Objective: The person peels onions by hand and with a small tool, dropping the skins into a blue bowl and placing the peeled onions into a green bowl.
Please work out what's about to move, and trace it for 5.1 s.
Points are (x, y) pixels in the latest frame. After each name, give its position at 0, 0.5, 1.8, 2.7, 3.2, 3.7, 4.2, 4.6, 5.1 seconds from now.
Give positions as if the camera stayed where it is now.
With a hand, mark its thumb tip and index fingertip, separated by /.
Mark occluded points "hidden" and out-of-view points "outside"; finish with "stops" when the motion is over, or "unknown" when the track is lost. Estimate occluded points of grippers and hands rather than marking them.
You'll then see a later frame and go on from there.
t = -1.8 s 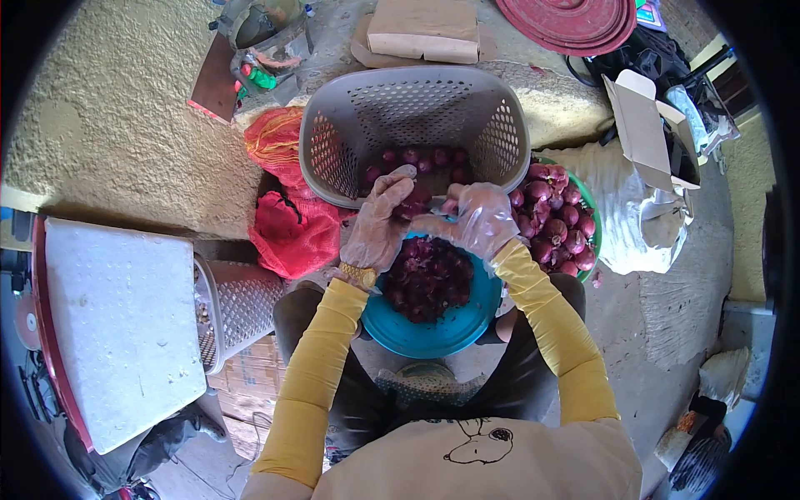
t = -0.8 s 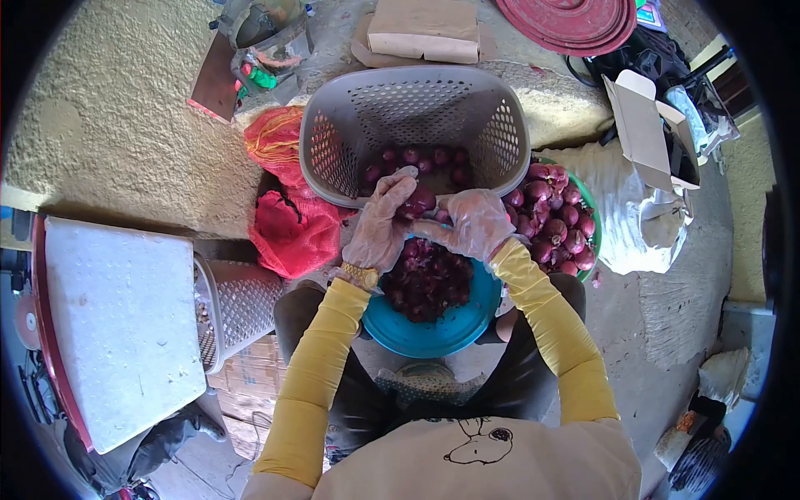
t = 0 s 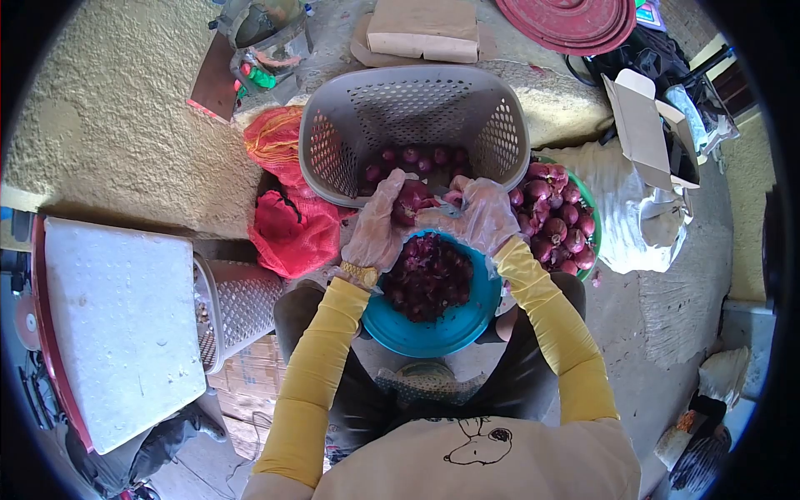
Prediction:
large red onion: (412, 203) (417, 202) (409, 203) (410, 201) (413, 202) (413, 202) (412, 202) (414, 201) (398, 195)
left hand: (390, 175)/(415, 178) (396, 177)/(422, 179) (392, 179)/(414, 177) (389, 179)/(411, 172) (390, 181)/(413, 173) (390, 181)/(414, 173) (391, 181)/(414, 172) (392, 181)/(414, 172) (373, 172)/(399, 168)
right hand: (422, 222)/(458, 202) (418, 217)/(446, 202) (418, 221)/(455, 202) (415, 218)/(439, 208) (418, 217)/(457, 205) (417, 216)/(439, 208) (418, 218)/(455, 202) (418, 215)/(439, 210) (413, 236)/(433, 214)

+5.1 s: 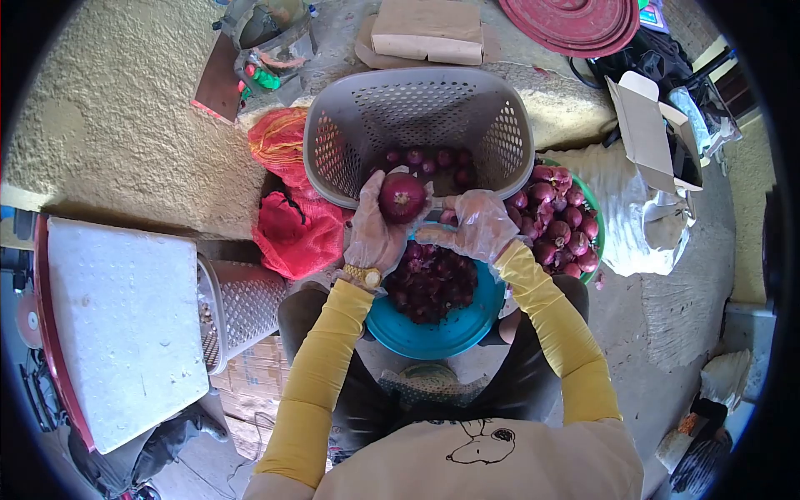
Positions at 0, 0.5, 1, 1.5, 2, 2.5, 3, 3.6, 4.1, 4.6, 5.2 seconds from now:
large red onion: (402, 197) (412, 202) (399, 188) (419, 196) (421, 191) (399, 182) (396, 193) (419, 209) (421, 210) (419, 208) (414, 200)
small knife with red handle: (449, 215) (452, 201) (472, 205) (467, 219) (471, 215) (468, 208) (465, 201) (456, 203) stops
left hand: (378, 175)/(404, 170) (389, 178)/(415, 173) (386, 176)/(388, 162) (435, 213)/(412, 165) (444, 218)/(418, 162) (412, 197)/(396, 157) (356, 173)/(391, 159) (399, 182)/(428, 181) (428, 219)/(422, 181) (425, 206)/(421, 179) (389, 180)/(414, 169)
right hand: (418, 239)/(437, 217) (420, 225)/(456, 204) (440, 191)/(449, 198) (455, 171)/(456, 201) (460, 166)/(442, 191) (469, 159)/(440, 186) (457, 177)/(446, 173) (431, 241)/(453, 197) (426, 245)/(453, 206) (424, 242)/(458, 206) (421, 229)/(452, 204)

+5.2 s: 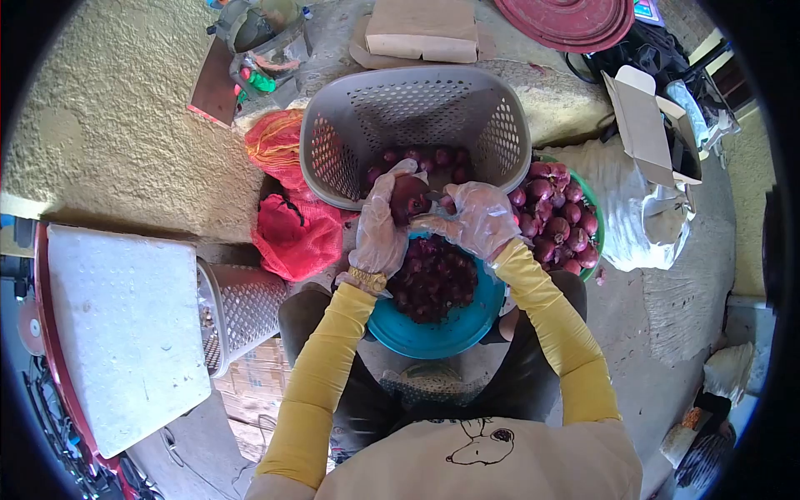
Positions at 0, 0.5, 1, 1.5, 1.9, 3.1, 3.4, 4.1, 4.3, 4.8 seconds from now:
left hand: (385, 180)/(410, 169) (386, 177)/(412, 164) (381, 178)/(398, 163) (379, 176)/(397, 154) (380, 174)/(405, 164) (384, 182)/(396, 170) (383, 182)/(396, 168) (374, 166)/(405, 153) (383, 167)/(411, 157) (399, 181)/(400, 161)
right hand: (418, 229)/(449, 203) (420, 230)/(455, 197) (417, 225)/(447, 196) (413, 226)/(452, 191) (413, 233)/(451, 194) (409, 230)/(432, 195) (403, 232)/(435, 194) (411, 220)/(451, 197) (416, 220)/(450, 193) (414, 221)/(438, 198)

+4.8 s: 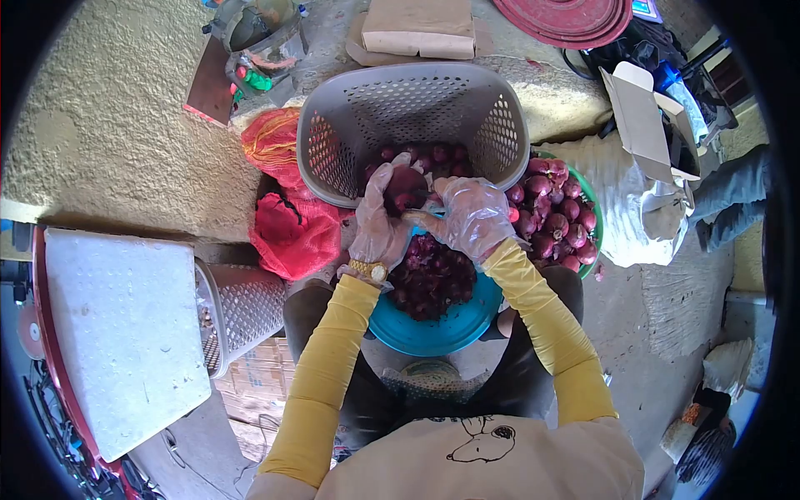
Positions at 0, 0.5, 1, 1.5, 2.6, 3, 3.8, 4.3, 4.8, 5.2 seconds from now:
large red onion: (405, 190) (403, 182) (404, 189) (405, 189) (398, 186) (395, 190) (393, 188) (416, 209) (414, 212) (418, 229)
small knife with red handle: (442, 199) (442, 194) (446, 198) (444, 195) (438, 195) (439, 224) (449, 229) (453, 206) (452, 209) (453, 221)
left hand: (397, 178)/(398, 159) (369, 168)/(391, 155) (384, 167)/(398, 154) (384, 167)/(400, 155) (371, 171)/(384, 150) (371, 167)/(386, 155) (365, 167)/(388, 158) (394, 179)/(424, 182) (395, 171)/(430, 190) (413, 186)/(445, 199)
right hand: (412, 218)/(436, 195) (407, 215)/(447, 192) (418, 217)/(449, 193) (415, 218)/(449, 196) (413, 192)/(428, 219) (412, 230)/(431, 229) (415, 266)/(436, 232) (424, 241)/(454, 204) (429, 251)/(454, 202) (432, 265)/(447, 216)

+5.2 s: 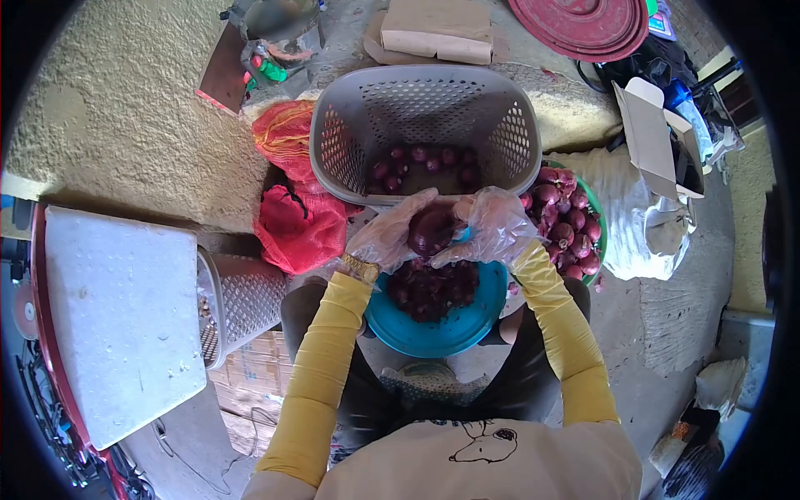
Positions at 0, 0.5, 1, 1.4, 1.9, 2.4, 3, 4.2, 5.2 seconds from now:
large red onion: (431, 230) (427, 235) (427, 237) (426, 236) (427, 228) (426, 219) (415, 197) (426, 191) (423, 193)
small knife with red handle: (466, 224) (466, 226) (463, 229) (463, 229) (464, 223) (465, 217) (453, 206) (456, 201) (458, 208)
left hand: (429, 187)/(459, 202) (421, 238)/(429, 200) (424, 242)/(430, 198) (422, 240)/(432, 197) (428, 231)/(432, 195) (425, 218)/(432, 195) (388, 166)/(417, 164) (409, 171)/(428, 156) (402, 171)/(427, 157)
right hand: (442, 267)/(460, 218) (441, 264)/(466, 221) (440, 265)/(460, 223) (439, 264)/(458, 224) (440, 264)/(464, 221) (435, 258)/(438, 188) (421, 234)/(446, 205) (424, 223)/(457, 202) (436, 210)/(440, 216)

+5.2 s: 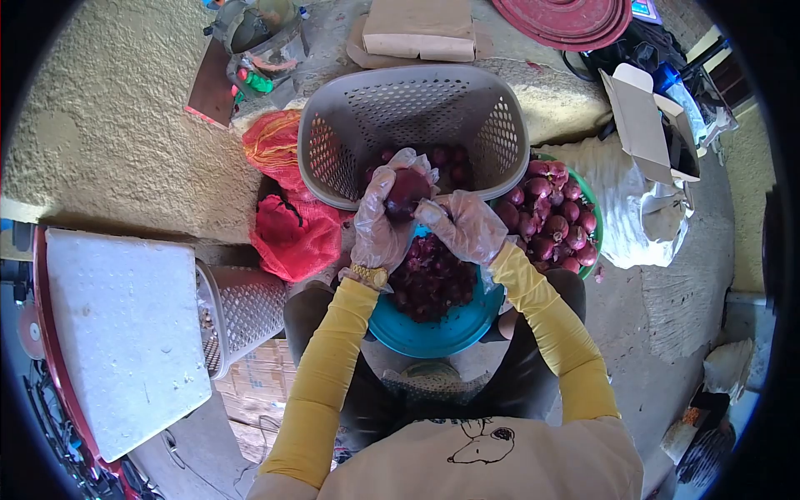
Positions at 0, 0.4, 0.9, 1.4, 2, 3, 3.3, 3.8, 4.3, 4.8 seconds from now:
large red onion: (406, 195) (392, 191) (396, 193) (405, 195) (404, 195) (387, 189) (391, 188) (392, 185) stops
small knife with red handle: (444, 207) (455, 228) (445, 209) (443, 203) (443, 203) (439, 225) (437, 218) hidden hidden hidden
left hand: (384, 176)/(409, 159) (363, 167)/(393, 155) (370, 168)/(399, 158) (384, 174)/(405, 158) (382, 178)/(402, 159) (356, 167)/(381, 150) (360, 165)/(390, 154) (361, 166)/(390, 151) stops
right hand: (420, 212)/(427, 217) (419, 268)/(437, 238) (413, 246)/(444, 213) (411, 227)/(442, 198) (410, 224)/(447, 206) (411, 243)/(432, 243) (413, 244)/(429, 217) (432, 202)/(429, 166) (426, 201)/(421, 166) (424, 201)/(420, 166)

